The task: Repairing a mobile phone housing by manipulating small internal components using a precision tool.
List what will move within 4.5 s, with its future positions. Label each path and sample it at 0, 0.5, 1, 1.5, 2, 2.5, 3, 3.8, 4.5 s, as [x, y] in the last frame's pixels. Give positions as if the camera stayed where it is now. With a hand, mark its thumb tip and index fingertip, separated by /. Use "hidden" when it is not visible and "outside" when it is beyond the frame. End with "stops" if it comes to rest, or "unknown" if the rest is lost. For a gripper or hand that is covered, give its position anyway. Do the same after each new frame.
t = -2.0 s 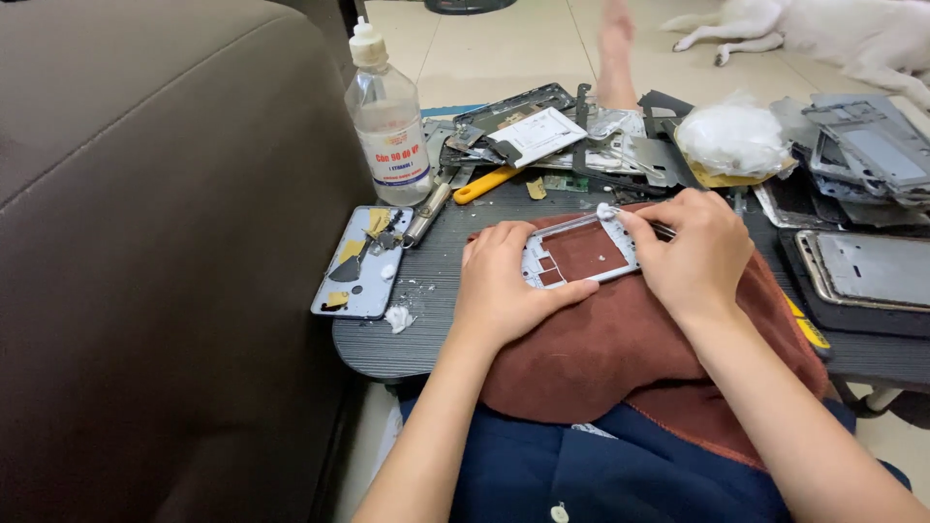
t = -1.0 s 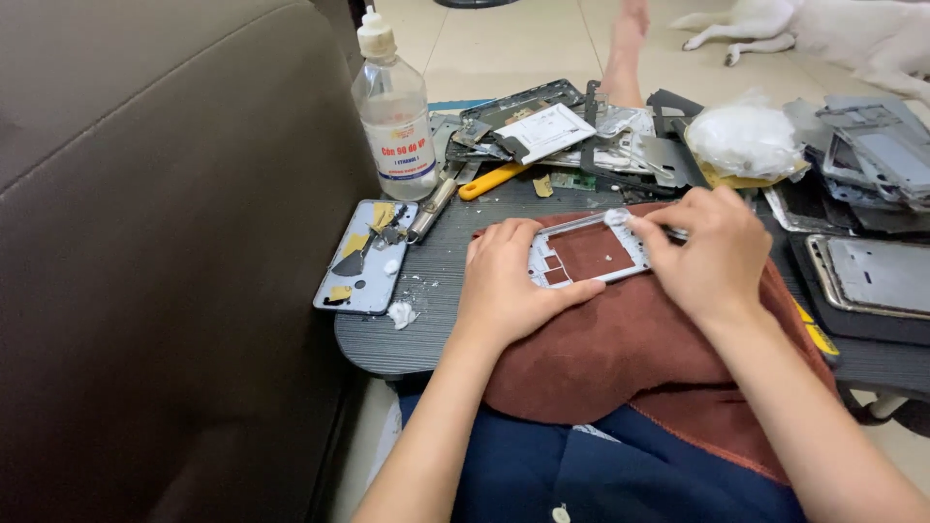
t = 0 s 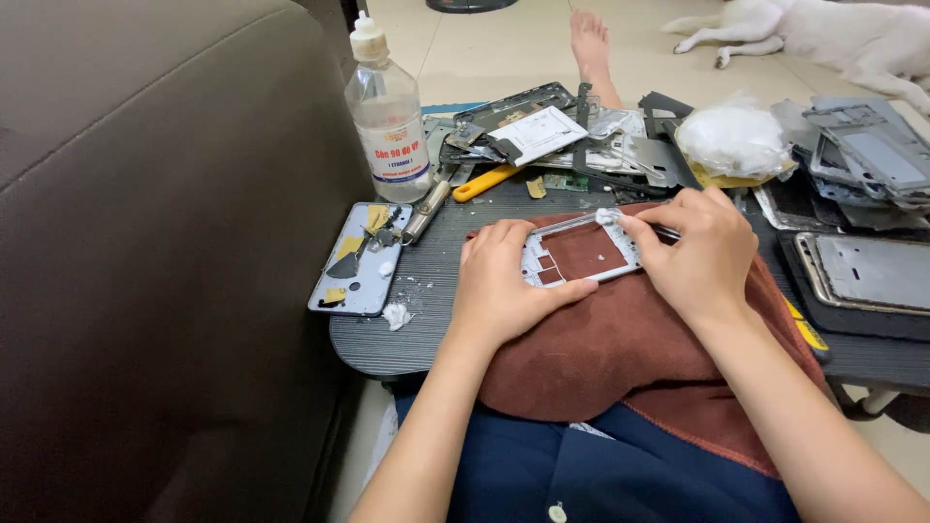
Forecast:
silver phone midframe: [583, 251] [579, 250] [582, 251] [581, 250] [581, 249] [580, 251] [580, 250] [581, 249] [555, 256]
metal tweezers with cotton wad: [650, 227] [644, 228] [652, 224] [656, 226] [657, 232] [657, 232] [655, 229] [656, 231] [583, 214]
right hand: [628, 222]/[640, 221] [625, 224]/[632, 226] [632, 214]/[643, 220] [634, 216]/[645, 222] [634, 222]/[647, 228] [633, 223]/[644, 231] [633, 218]/[645, 226] [633, 220]/[646, 226] [556, 208]/[568, 213]

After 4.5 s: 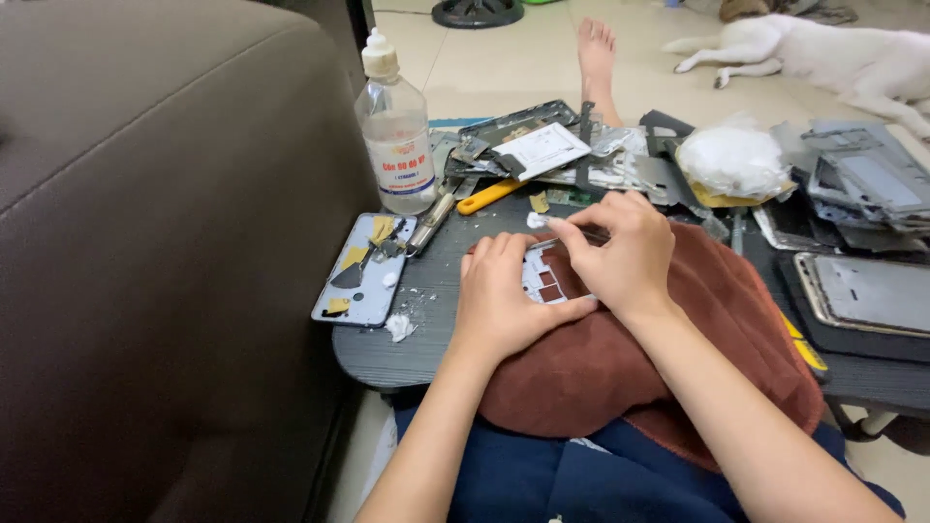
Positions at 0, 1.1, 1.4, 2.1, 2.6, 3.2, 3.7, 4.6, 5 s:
silver phone midframe: [557, 272] [548, 279] [543, 280] stops
metal tweezers with cotton wad: [584, 231] [571, 255] stops
left hand: [592, 311]/[539, 251] [584, 314]/[526, 235] [580, 319]/[524, 225] [582, 315]/[538, 243] stops
right hand: [558, 225]/[570, 230] [540, 253]/[562, 256] stops

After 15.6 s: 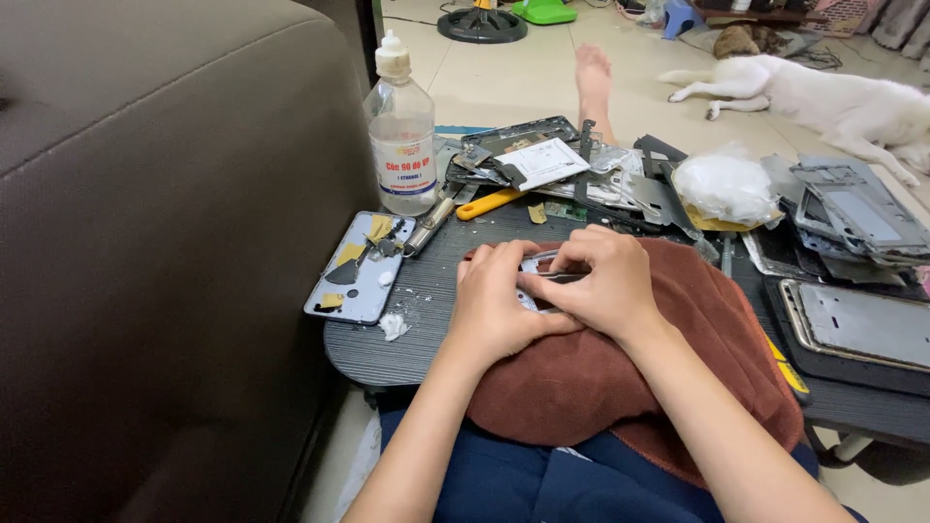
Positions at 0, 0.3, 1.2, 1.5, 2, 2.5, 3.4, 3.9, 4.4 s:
silver phone midframe: [533, 298] [532, 297] [532, 298] [532, 299] [540, 296] [578, 286] [567, 265] [569, 266] [568, 273]
metal tweezers with cotton wad: [561, 275] [561, 272] [562, 275] [563, 276] [562, 272] [607, 261] [598, 275] [597, 278] [607, 271]
left hand: [577, 327]/[540, 254] [579, 327]/[539, 253] [578, 326]/[538, 254] [578, 328]/[539, 255] [575, 337]/[542, 246] [591, 329]/[566, 234] [597, 316]/[541, 239] stops
right hand: [528, 276]/[557, 281] [531, 275]/[557, 279] [531, 280]/[559, 284] [532, 280]/[558, 285] [529, 275]/[561, 282] [570, 249]/[591, 260] [564, 274]/[589, 275] [564, 279]/[588, 277] [572, 268]/[584, 259]

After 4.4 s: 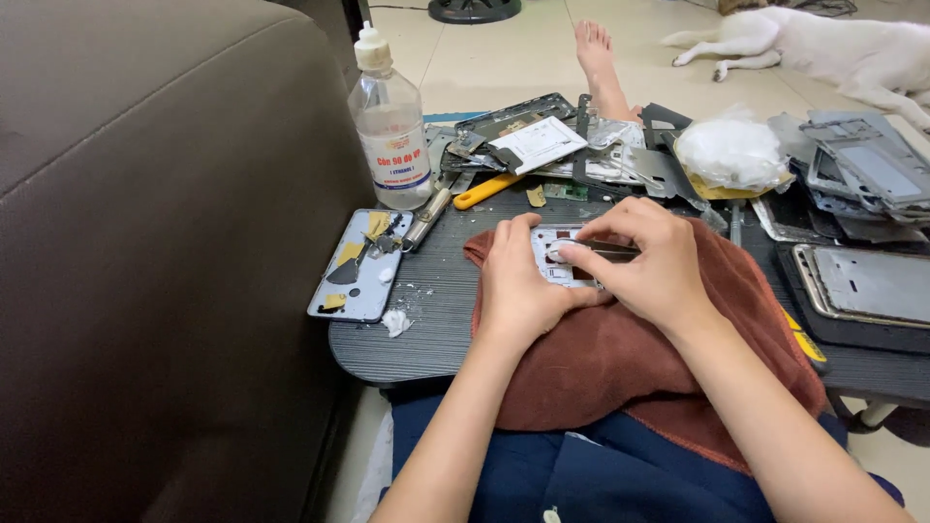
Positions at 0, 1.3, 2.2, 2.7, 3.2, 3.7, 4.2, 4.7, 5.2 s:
silver phone midframe: [564, 256] [566, 255] [564, 253] [573, 259] [583, 259] [585, 259] [573, 256] stops
metal tweezers with cotton wad: [603, 250] [599, 256] [596, 262] [597, 230] [614, 231] [617, 227] [618, 256] [615, 251] [603, 257]
right hand: [568, 250]/[579, 240] [571, 256]/[578, 253] [568, 262]/[570, 262] [581, 224]/[594, 229] [598, 223]/[602, 239] [608, 226]/[614, 247] [588, 253]/[614, 266] [587, 254]/[610, 259] [574, 261]/[598, 266]

